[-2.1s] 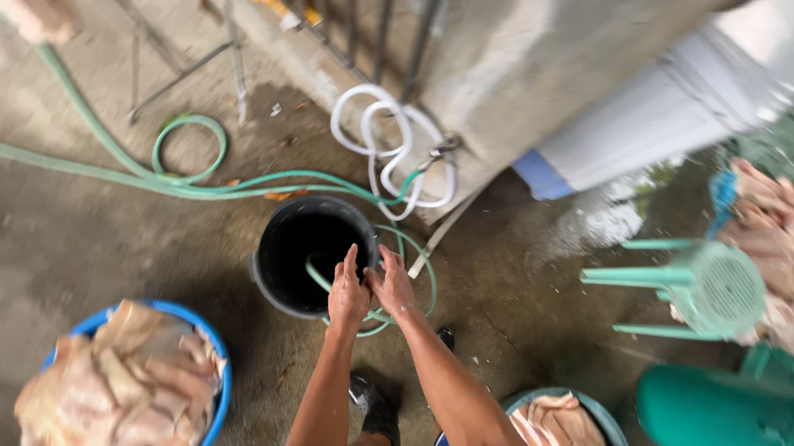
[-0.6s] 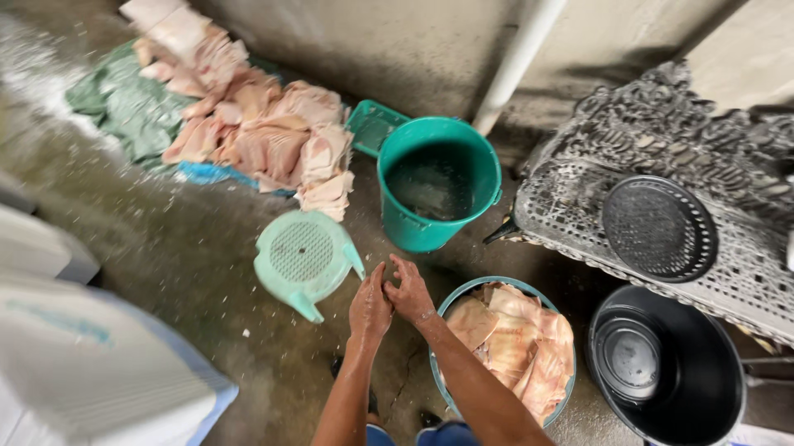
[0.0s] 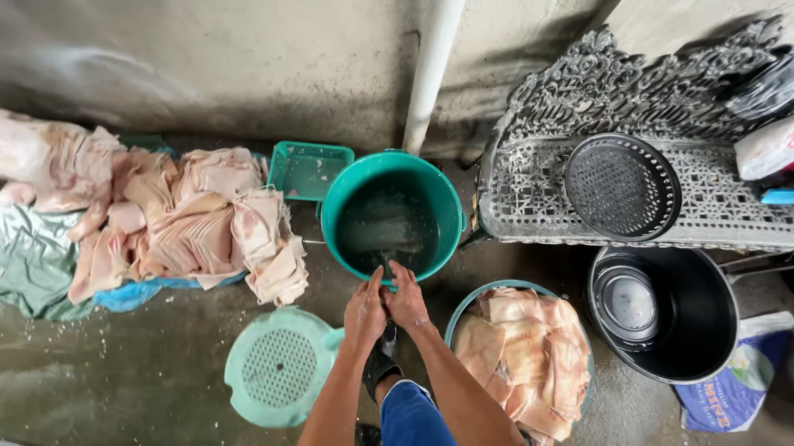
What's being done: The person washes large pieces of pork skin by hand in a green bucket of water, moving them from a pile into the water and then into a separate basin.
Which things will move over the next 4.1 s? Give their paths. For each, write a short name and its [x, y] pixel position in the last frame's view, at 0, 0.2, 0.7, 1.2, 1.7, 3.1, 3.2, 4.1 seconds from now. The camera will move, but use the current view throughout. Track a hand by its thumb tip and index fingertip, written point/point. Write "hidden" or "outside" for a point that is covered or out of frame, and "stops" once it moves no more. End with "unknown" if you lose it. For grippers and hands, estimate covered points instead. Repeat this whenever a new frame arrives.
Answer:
left hand: [379, 297]/[379, 265] [384, 274]/[382, 244] [397, 249]/[398, 218] [389, 249]/[399, 224] [393, 236]/[395, 201] [380, 245]/[390, 229] [379, 243]/[388, 227] [374, 236]/[381, 217]
right hand: [384, 289]/[393, 261] [386, 267]/[397, 243] [397, 234]/[414, 217] [396, 244]/[413, 232] [400, 241]/[415, 225] [401, 251]/[411, 232] [400, 252]/[411, 231] [394, 246]/[404, 227]

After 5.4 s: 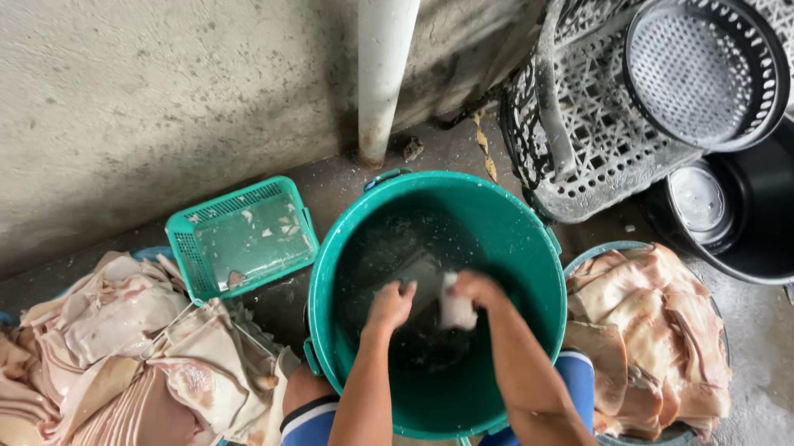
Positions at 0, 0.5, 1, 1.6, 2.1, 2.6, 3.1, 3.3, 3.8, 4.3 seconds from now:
small stack of pork skin pieces: [422, 282] [391, 293] [399, 294] [402, 291] [403, 301] [397, 288] [404, 302] [403, 301] [391, 299] [386, 269]
left hand: [414, 284]/[403, 286] [367, 283]/[388, 300] [366, 286]/[389, 290] [384, 296]/[381, 292] [397, 294]/[394, 297] [371, 286]/[381, 285] [375, 295]/[364, 279] [380, 297]/[383, 301] [369, 300]/[369, 299] [383, 266]/[375, 266]
right hand: [450, 296]/[459, 279] [399, 270]/[403, 263] [389, 285]/[393, 273] [438, 284]/[436, 283] [465, 249]/[460, 246] [424, 257]/[434, 238] [438, 266]/[447, 243] [424, 268]/[428, 252] [431, 314]/[441, 310] [446, 304]/[458, 298]

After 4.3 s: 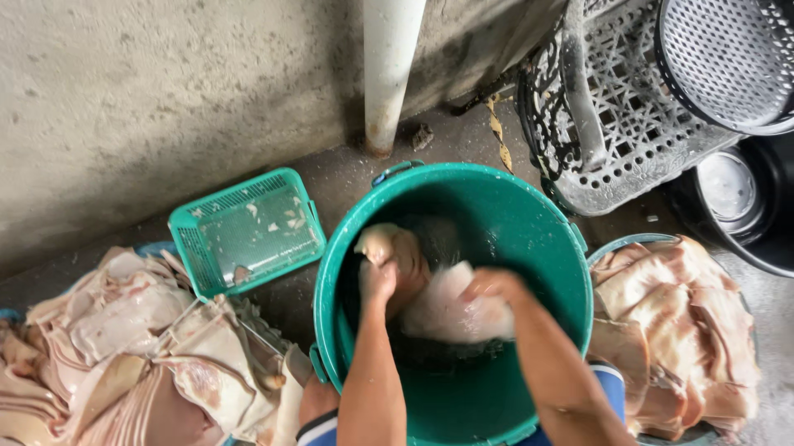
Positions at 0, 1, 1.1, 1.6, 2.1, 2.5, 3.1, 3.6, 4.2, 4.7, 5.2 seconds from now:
small stack of pork skin pieces: [397, 263] [418, 304] [413, 303] [418, 293] [427, 297] [466, 212] [457, 278] stops
left hand: [394, 260]/[386, 260] [378, 287]/[388, 288] [381, 287]/[388, 288] [409, 295]/[402, 292] [407, 284]/[395, 279] [447, 245]/[438, 212] [434, 304]/[426, 282] [435, 293]/[421, 273] stops
right hand: [461, 298]/[472, 291] [415, 276]/[423, 259] [416, 271]/[428, 258] [429, 296]/[434, 293] [438, 283]/[435, 271] [489, 254]/[488, 220] [464, 300]/[467, 275] stops

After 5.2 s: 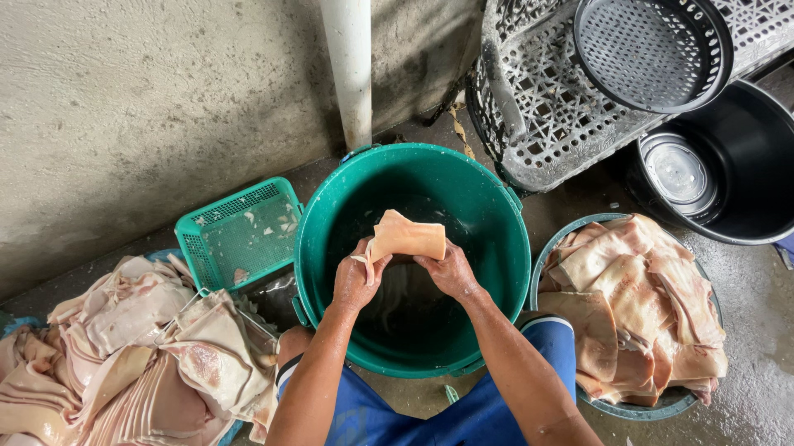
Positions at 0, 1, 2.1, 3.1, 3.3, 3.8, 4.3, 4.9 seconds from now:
small stack of pork skin pieces: [407, 238] [408, 237] [433, 231] [743, 352] [687, 342] [691, 351] [598, 262] [598, 262]
left hand: [390, 253]/[379, 240] [390, 251]/[378, 240] [417, 246]/[408, 231] [729, 332]/[730, 313] [647, 338]/[671, 314] [626, 351]/[658, 342] [627, 268]/[660, 245] [389, 218]/[386, 175]
right hand: [413, 257]/[414, 242] [413, 256]/[414, 241] [446, 255]/[449, 236] [734, 373]/[751, 368] [662, 348]/[697, 358] [644, 348]/[664, 354] [648, 262]/[686, 258] [419, 213]/[447, 179]

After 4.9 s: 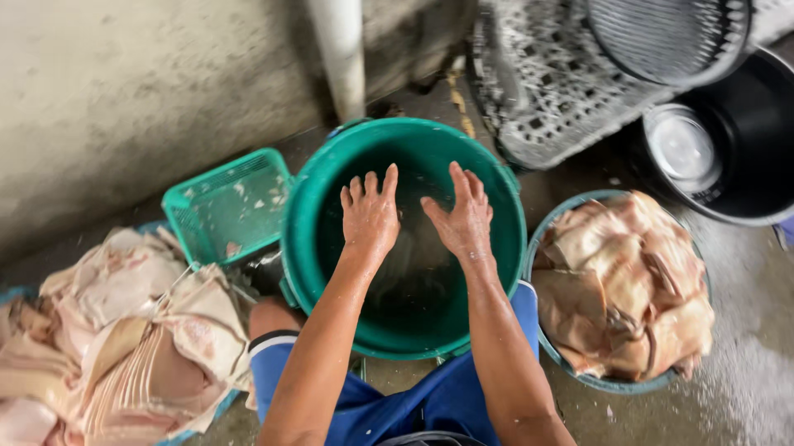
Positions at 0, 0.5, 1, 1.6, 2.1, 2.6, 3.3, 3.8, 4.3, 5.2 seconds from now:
stack of wide pork skin sheets: hidden [401, 232] [401, 232] [391, 259] [391, 246] [376, 230] [376, 254] [385, 247] [390, 250] [376, 246]
left hand: [394, 214]/[390, 168] [350, 254]/[345, 227] [345, 251]/[345, 226] [364, 254]/[358, 258] [382, 264]/[379, 270] [337, 238]/[369, 239] [357, 262]/[367, 270] [360, 257]/[368, 263] [376, 256]/[375, 273] [362, 237]/[381, 257]
right hand: [426, 208]/[456, 172] [370, 259]/[381, 250] [361, 273]/[364, 256] [434, 258]/[442, 251] [423, 254]/[432, 246] [348, 266]/[352, 261] [381, 242]/[381, 224] [432, 240]/[441, 232] [423, 247]/[431, 249] [404, 232]/[386, 245]

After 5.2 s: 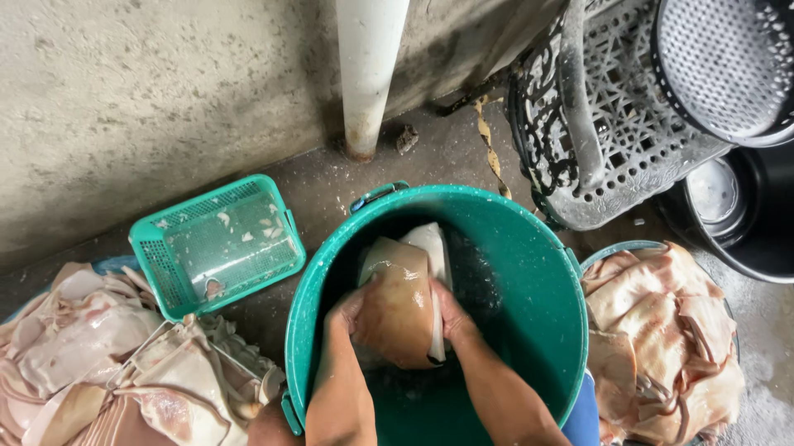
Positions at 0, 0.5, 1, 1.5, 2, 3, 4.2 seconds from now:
stack of wide pork skin sheets: [402, 301] [420, 286] [410, 279] [402, 298] [409, 304] [411, 294] [388, 288]
left hand: [374, 271]/[394, 289] [389, 279]/[402, 279] [356, 275]/[380, 275] [369, 294]/[368, 291] [375, 289]/[366, 291] [365, 294]/[368, 295] [364, 281]/[352, 281]
right hand: [428, 272]/[403, 282] [458, 267]/[450, 268] [408, 297]/[398, 289] [407, 299]/[401, 274] [446, 281]/[454, 266] [452, 283]/[445, 289] [371, 292]/[372, 289]

